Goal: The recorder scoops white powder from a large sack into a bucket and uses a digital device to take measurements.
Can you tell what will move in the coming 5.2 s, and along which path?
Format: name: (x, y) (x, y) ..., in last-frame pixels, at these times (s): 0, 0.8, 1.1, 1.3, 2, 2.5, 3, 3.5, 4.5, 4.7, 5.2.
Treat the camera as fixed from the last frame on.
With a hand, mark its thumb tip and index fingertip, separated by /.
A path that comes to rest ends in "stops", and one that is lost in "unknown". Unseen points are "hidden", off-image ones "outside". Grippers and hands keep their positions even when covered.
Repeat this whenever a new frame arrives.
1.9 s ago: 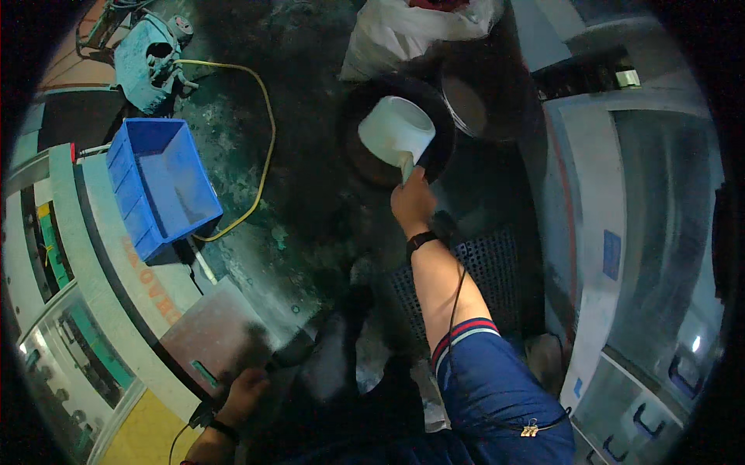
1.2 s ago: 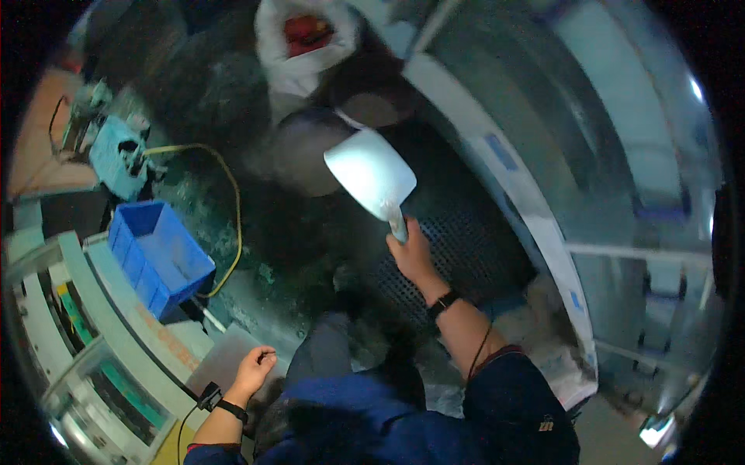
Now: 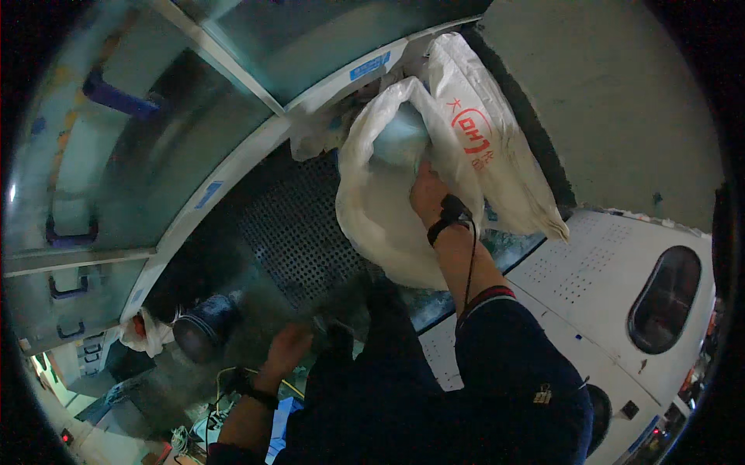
light blue plastic scoop: (402, 137) (398, 163) (394, 148) (403, 161) (412, 195) (397, 220) (415, 215) (424, 196) (184, 301) (166, 336) (180, 343)
left hand: (309, 339)/(308, 330) (361, 225)/(349, 227) (352, 232)/(348, 231) (356, 232)/(351, 228) (357, 230)/(355, 228) (359, 234)/(358, 231) (317, 266)/(313, 258) (261, 372)/(255, 367) (274, 426)/(271, 422) (290, 435)/(289, 433) (320, 438)/(321, 437)
right hand: (421, 180)/(427, 168) (422, 198)/(422, 187) (427, 164)/(427, 153) (437, 184)/(437, 174) (435, 251)/(436, 234) (440, 267)/(434, 254) (445, 280)/(429, 261) (462, 270)/(447, 251) (252, 354)/(247, 338) (206, 360)/(206, 350) (200, 347)/(201, 341)

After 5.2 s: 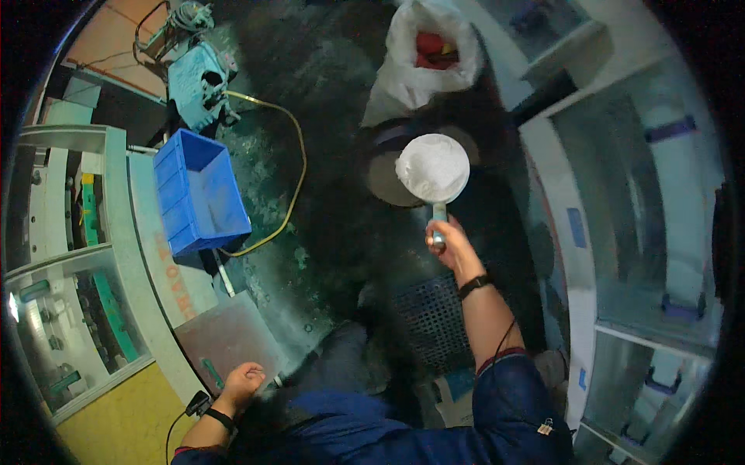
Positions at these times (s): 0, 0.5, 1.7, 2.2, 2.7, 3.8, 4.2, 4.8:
light blue plastic scoop: (434, 171) (407, 160) outside (520, 428) (496, 440) (487, 435) (482, 445) (503, 464)
left hand: (262, 376)/(259, 370) (267, 380)/(266, 376) (392, 363)/(393, 356) (431, 429)/(431, 416) (443, 437)/(444, 427) (493, 451)/(489, 441) (494, 456)/(490, 447) (487, 433)/(488, 419)
right hand: (431, 224)/(432, 221) (420, 206)/(428, 194) outside (497, 439)/(503, 438) (483, 459)/(486, 454) (462, 454)/(470, 449) outside/(458, 459) outside

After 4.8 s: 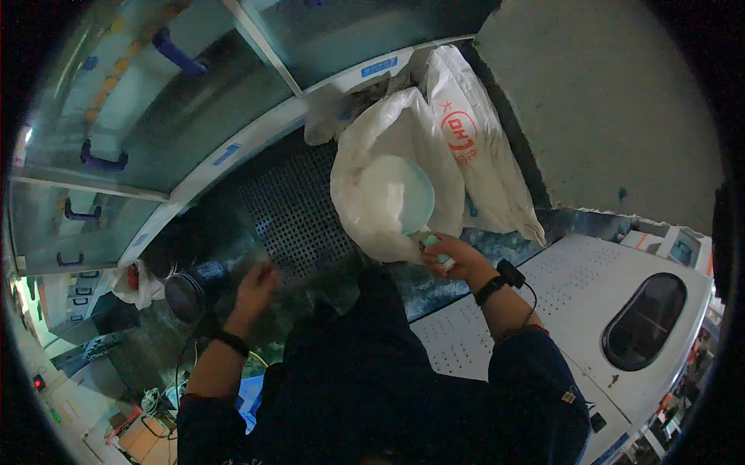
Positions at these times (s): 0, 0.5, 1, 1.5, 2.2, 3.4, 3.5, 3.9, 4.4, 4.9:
light blue plastic scoop: (398, 196) (382, 161) (200, 234) (162, 303) (182, 298) (444, 154) (427, 165) (397, 147) (392, 196) (397, 189)
left hand: (276, 275)/(272, 269) (235, 350)/(235, 345) (254, 386)/(254, 383) (282, 419)/(284, 418) (287, 412)/(291, 410) (247, 326)/(247, 321) (257, 326)/(256, 320) (258, 347)/(256, 343) (267, 337)/(267, 337) (268, 345)/(268, 342)
right hand: (428, 250)/(422, 242) (430, 236)/(420, 227) (248, 272)/(246, 267) (180, 306)/(182, 306) (199, 294)/(192, 290) (455, 213)/(471, 196) (445, 210)/(457, 192) (414, 193)/(413, 181) (423, 210)/(421, 202) (424, 210)/(427, 204)

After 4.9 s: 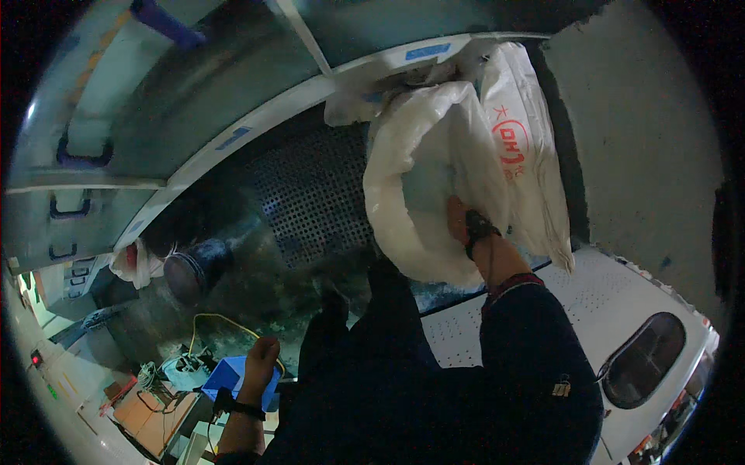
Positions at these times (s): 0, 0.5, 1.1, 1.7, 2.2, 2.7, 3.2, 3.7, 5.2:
light blue plastic scoop: (427, 186) (443, 204) (401, 209) (451, 188) (315, 189) (154, 285) (154, 292) (188, 273) (495, 157)
left hand: (276, 347)/(275, 343) (270, 356)/(270, 351) (265, 345)/(261, 337) (259, 347)/(255, 338) (260, 364)/(256, 356) (242, 388)/(242, 384) (276, 408)/(278, 406) (304, 399)/(310, 398) (234, 337)/(234, 333)
right hand: (454, 213)/(457, 207) (465, 259)/(455, 247) (431, 258)/(430, 259) (473, 262)/(461, 254) (389, 282)/(373, 270) (193, 312)/(191, 310) (172, 296)/(174, 296) (206, 274)/(202, 265) (494, 220)/(509, 212)

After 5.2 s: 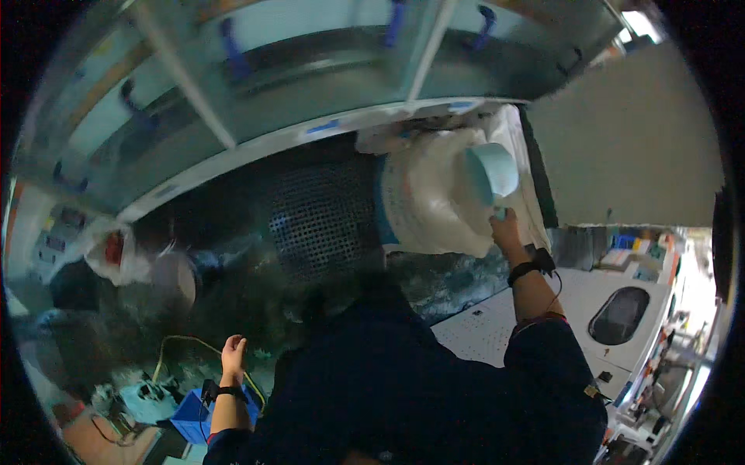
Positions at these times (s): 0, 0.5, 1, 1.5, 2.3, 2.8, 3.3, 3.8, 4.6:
light blue plastic scoop: (491, 174) (445, 170) (427, 194) (439, 185) (448, 207) (454, 222) (467, 216) (479, 169) (176, 251)
large open white powder sack: (435, 193) (435, 193) (435, 193) (437, 206) (449, 203) (452, 204) (426, 209) stops
left hand: (246, 341)/(244, 338) (340, 278)/(334, 273) (372, 259)/(363, 258) (423, 212)/(410, 220) (433, 215)/(426, 217) (430, 219)/(423, 222) (418, 210)/(409, 214) (275, 269)/(273, 270) (278, 410)/(281, 409)
right hand: (493, 215)/(501, 211) (445, 200)/(453, 189) (437, 223)/(438, 211) (453, 206)/(451, 196) (457, 236)/(458, 227) (476, 253)/(468, 251) (481, 251)/(470, 248) (501, 230)/(483, 224) (216, 259)/(210, 265)

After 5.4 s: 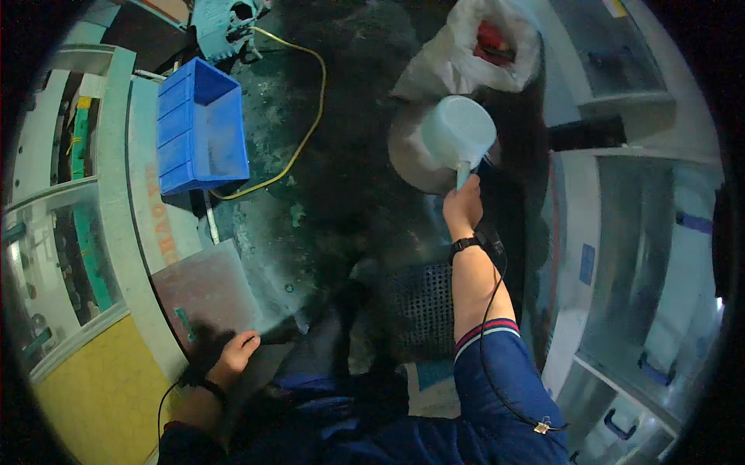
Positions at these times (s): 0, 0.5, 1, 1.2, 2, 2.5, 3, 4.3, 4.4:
light blue plastic scoop: (459, 133) (525, 297) outside outside (475, 453) (473, 434) (458, 417) (479, 429) (480, 429)
left hand: (255, 341)/(257, 338) (296, 316)/(294, 304) (445, 398)/(443, 381) (481, 433)/(480, 417) (490, 447)/(483, 441) (507, 444)/(509, 439) stops
right hand: (456, 189)/(470, 181) (496, 346)/(507, 334) outside outside (459, 458)/(457, 455) (449, 438)/(452, 439) (435, 429)/(441, 428) (477, 427)/(476, 427) (469, 430)/(468, 431)

